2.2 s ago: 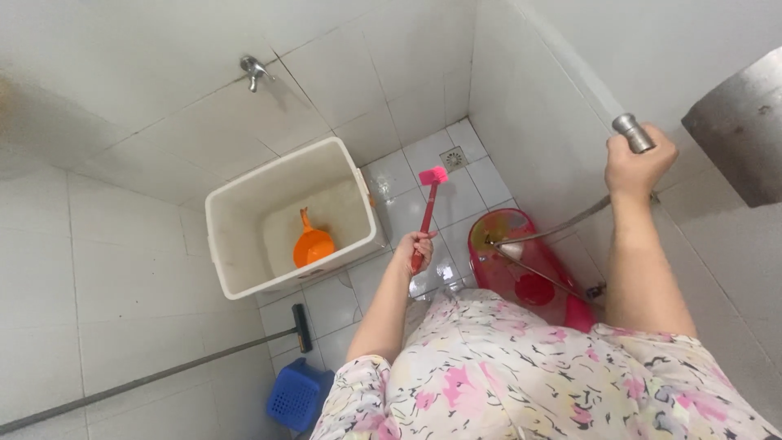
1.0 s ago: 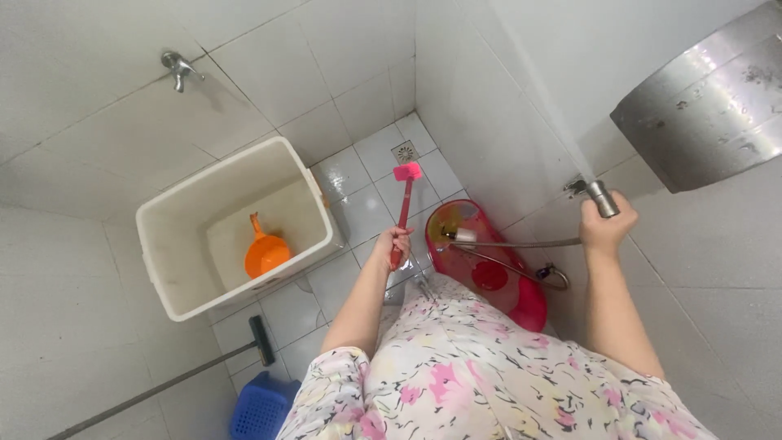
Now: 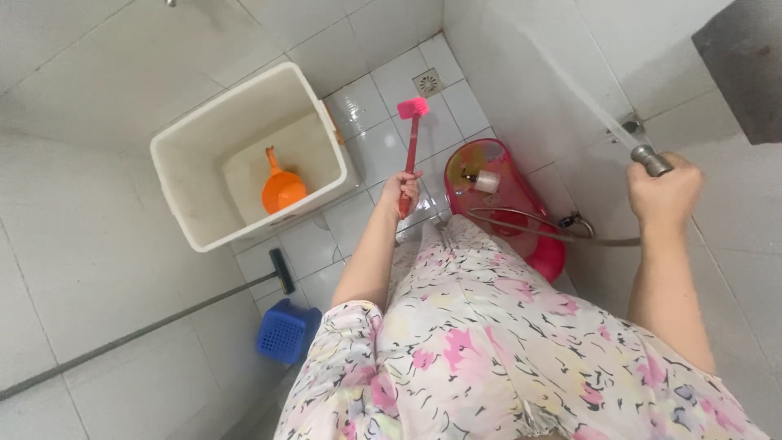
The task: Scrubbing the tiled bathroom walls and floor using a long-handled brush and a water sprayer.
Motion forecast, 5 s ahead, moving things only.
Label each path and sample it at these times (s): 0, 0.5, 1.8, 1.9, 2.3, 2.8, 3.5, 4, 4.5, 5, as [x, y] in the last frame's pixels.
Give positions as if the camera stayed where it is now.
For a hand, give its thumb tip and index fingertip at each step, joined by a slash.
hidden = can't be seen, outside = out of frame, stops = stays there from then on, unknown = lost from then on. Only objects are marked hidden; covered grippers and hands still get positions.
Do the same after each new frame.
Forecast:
pink scrub brush with long red handle: [411, 155] [406, 161] [396, 146] [389, 141] [385, 128] [395, 126] [413, 96] [396, 113] [393, 120] [372, 145]
metal water sprayer with hose: [654, 163] [590, 138] [642, 124] [642, 124] hidden hidden hidden hidden hidden hidden
left hand: [413, 173]/[419, 170] [411, 177]/[416, 174] [401, 182]/[405, 178] [395, 182]/[398, 179] [382, 188]/[380, 183] [382, 155]/[388, 155] [407, 127]/[407, 132] [382, 148]/[386, 157] [389, 148]/[393, 161] [377, 169]/[382, 180]
right hand: [641, 170]/[645, 183] [578, 141]/[582, 148] [603, 152]/[650, 128] [549, 173]/[580, 145] [397, 121]/[413, 116] [406, 97]/[401, 105] [417, 69]/[415, 71] [394, 96]/[395, 101] [393, 93]/[392, 97] [363, 115]/[364, 115]

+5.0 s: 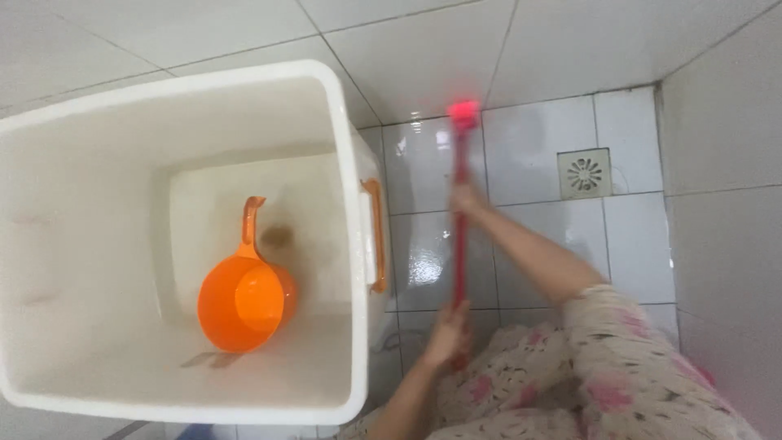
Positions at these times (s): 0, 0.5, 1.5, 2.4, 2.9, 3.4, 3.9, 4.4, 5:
pink scrub brush with long red handle: [461, 236] [516, 183] [495, 217] [467, 234] [464, 225] [530, 249] [570, 250] [488, 238] [525, 249]
left hand: [464, 296]/[465, 313] [471, 285]/[477, 298] [459, 150]/[450, 153] [443, 162]/[445, 170] [431, 159]/[436, 167] [477, 151]/[483, 164] [514, 151]/[515, 163] [450, 154]/[456, 167] [487, 162]/[477, 162]
right hand: [457, 172]/[458, 170] [514, 164]/[540, 135] [461, 179]/[463, 158] [502, 280]/[495, 258] [499, 263]/[485, 249] [587, 329]/[579, 306] [664, 389]/[652, 349] [513, 283]/[505, 256] [572, 328]/[562, 289]

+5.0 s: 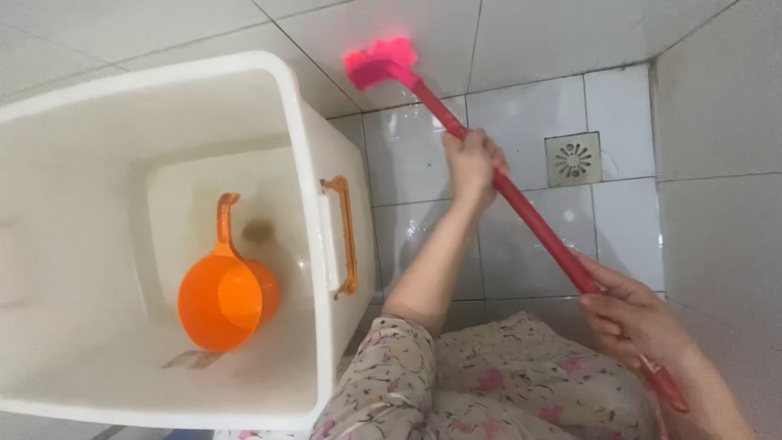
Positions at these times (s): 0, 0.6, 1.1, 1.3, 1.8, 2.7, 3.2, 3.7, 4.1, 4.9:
pink scrub brush with long red handle: [528, 214] [533, 204] [630, 224] [617, 229] [541, 203] [406, 229] [411, 224] [414, 215] [472, 137] [466, 172]
left hand: [480, 128]/[470, 129] [500, 140]/[504, 146] [608, 139]/[600, 149] [585, 132]/[584, 141] [527, 164]/[529, 171] [410, 266]/[413, 275] [408, 269]/[411, 279] [416, 250]/[419, 261] [438, 233]/[437, 233] [459, 215]/[458, 219]
right hand: [584, 290]/[571, 252] [562, 255]/[558, 223] [685, 353]/[681, 307] [670, 322]/[668, 282] [568, 247]/[561, 246] [412, 134]/[407, 130] [427, 126]/[421, 124] [425, 113]/[425, 108] [519, 35]/[521, 17] [499, 74]/[491, 82]

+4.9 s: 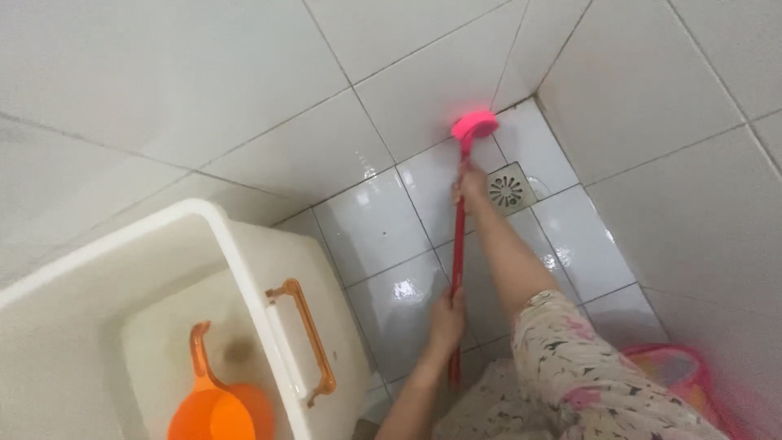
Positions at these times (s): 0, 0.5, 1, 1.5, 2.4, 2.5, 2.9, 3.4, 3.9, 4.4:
pink scrub brush with long red handle: [458, 248] [496, 212] [530, 190] [530, 190] [539, 211] [519, 228] [398, 315] [463, 276] [451, 324] [372, 381]
left hand: [460, 291]/[461, 294] [495, 247]/[493, 257] [516, 282]/[519, 289] [531, 230]/[525, 237] [532, 232]/[532, 252] [514, 254]/[518, 275] [408, 335]/[421, 350] [460, 314]/[471, 337] [451, 409]/[463, 419] outside
right hand: [466, 159]/[461, 167] [504, 127]/[500, 131] [541, 106]/[544, 91] [543, 110]/[540, 112] [545, 147]/[539, 154] [520, 166]/[518, 164] [373, 241]/[373, 238] [454, 211]/[452, 209] [438, 220]/[437, 212] [321, 239]/[319, 243]

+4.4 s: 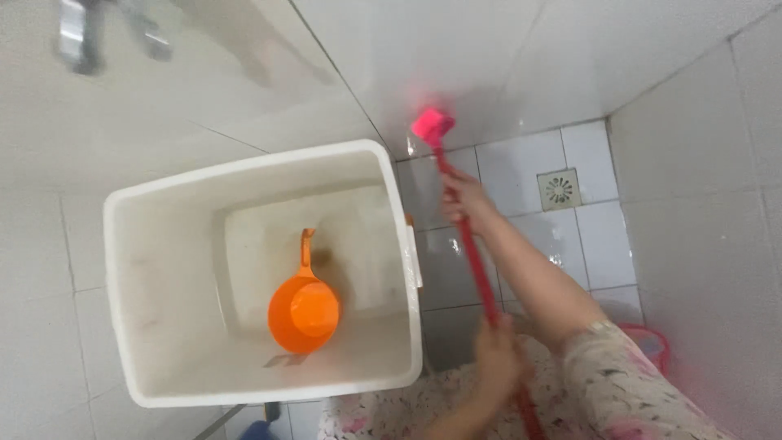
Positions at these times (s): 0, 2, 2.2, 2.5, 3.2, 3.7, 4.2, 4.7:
pink scrub brush with long red handle: [479, 271] [516, 344] [529, 358] [521, 364] [546, 397] [586, 414] [604, 424] [602, 419]
left hand: [492, 310]/[502, 329] [520, 351]/[512, 369] [523, 371]/[514, 382] [527, 380]/[516, 388] [555, 416]/[539, 422] [598, 434]/[575, 436] outside [619, 436]/[598, 437]

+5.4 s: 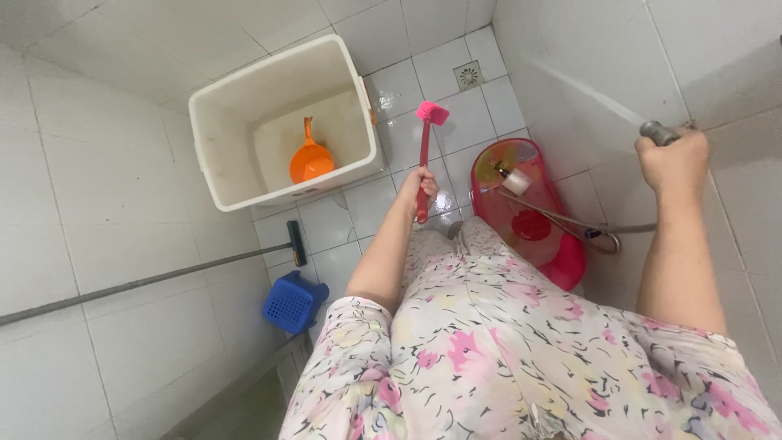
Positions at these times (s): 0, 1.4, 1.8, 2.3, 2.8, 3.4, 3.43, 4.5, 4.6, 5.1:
pink scrub brush with long red handle: [424, 160] [407, 164] [387, 141] [265, 115] [8, 10] [12, 18] [6, 19] outside outside outside
left hand: [433, 172]/[423, 177] [419, 182]/[406, 188] [389, 197]/[380, 202] [272, 191]/[274, 194] [123, 121]/[156, 139] outside outside outside outside outside
right hand: [648, 149]/[653, 147] [592, 161]/[631, 158] [392, 109]/[388, 110] [270, 87]/[266, 95] outside [76, 82]/[67, 45] [84, 88]/[77, 58] outside outside [27, 120]/[40, 109]

